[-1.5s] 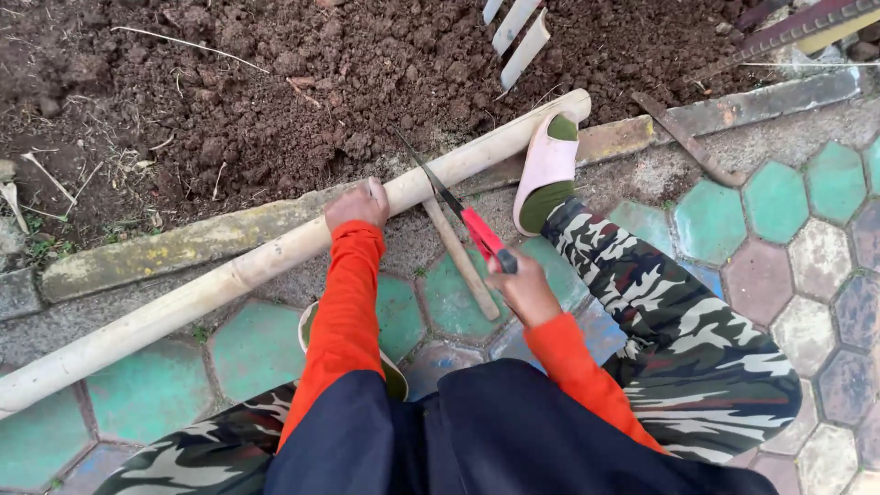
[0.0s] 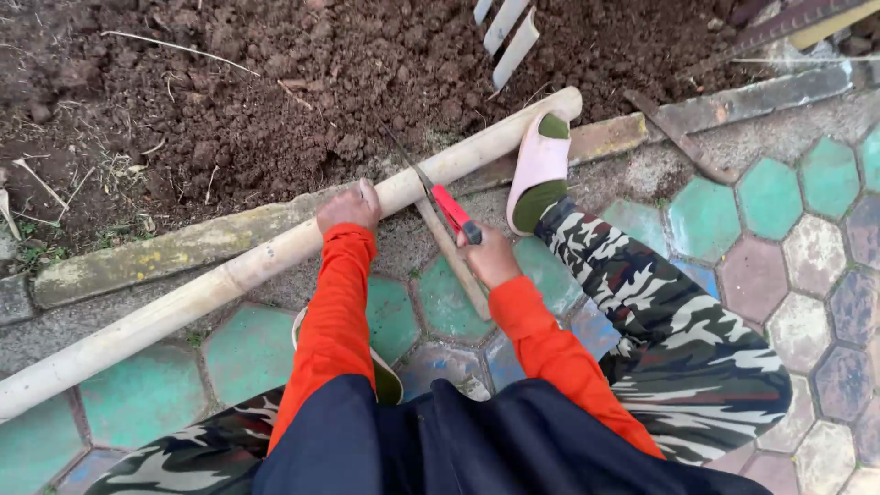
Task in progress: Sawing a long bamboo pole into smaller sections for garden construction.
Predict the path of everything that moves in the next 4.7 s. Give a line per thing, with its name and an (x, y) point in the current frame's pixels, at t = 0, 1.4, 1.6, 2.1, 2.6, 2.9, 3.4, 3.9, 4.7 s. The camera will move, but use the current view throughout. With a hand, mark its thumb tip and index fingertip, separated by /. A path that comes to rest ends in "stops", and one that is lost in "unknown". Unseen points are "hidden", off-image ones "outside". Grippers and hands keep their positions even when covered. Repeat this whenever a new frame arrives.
hand saw with red handle: (437, 193) (441, 193) (468, 228) (458, 205) (442, 200) (451, 198) (444, 201) (444, 197) (457, 216)
left hand: (364, 174)/(358, 190) (364, 175)/(355, 192) (362, 175)/(355, 192) (360, 168)/(350, 188) (361, 169)/(351, 188) (357, 166)/(345, 188) (352, 162)/(344, 179) (351, 161)/(338, 180) (346, 160)/(334, 179)
right hand: (464, 250)/(468, 244) (470, 253)/(472, 248) (488, 284)/(492, 278) (478, 265)/(481, 255) (470, 251)/(471, 245) (472, 262)/(475, 257) (468, 261)/(472, 256) (467, 256)/(470, 251) (467, 279)/(468, 268)

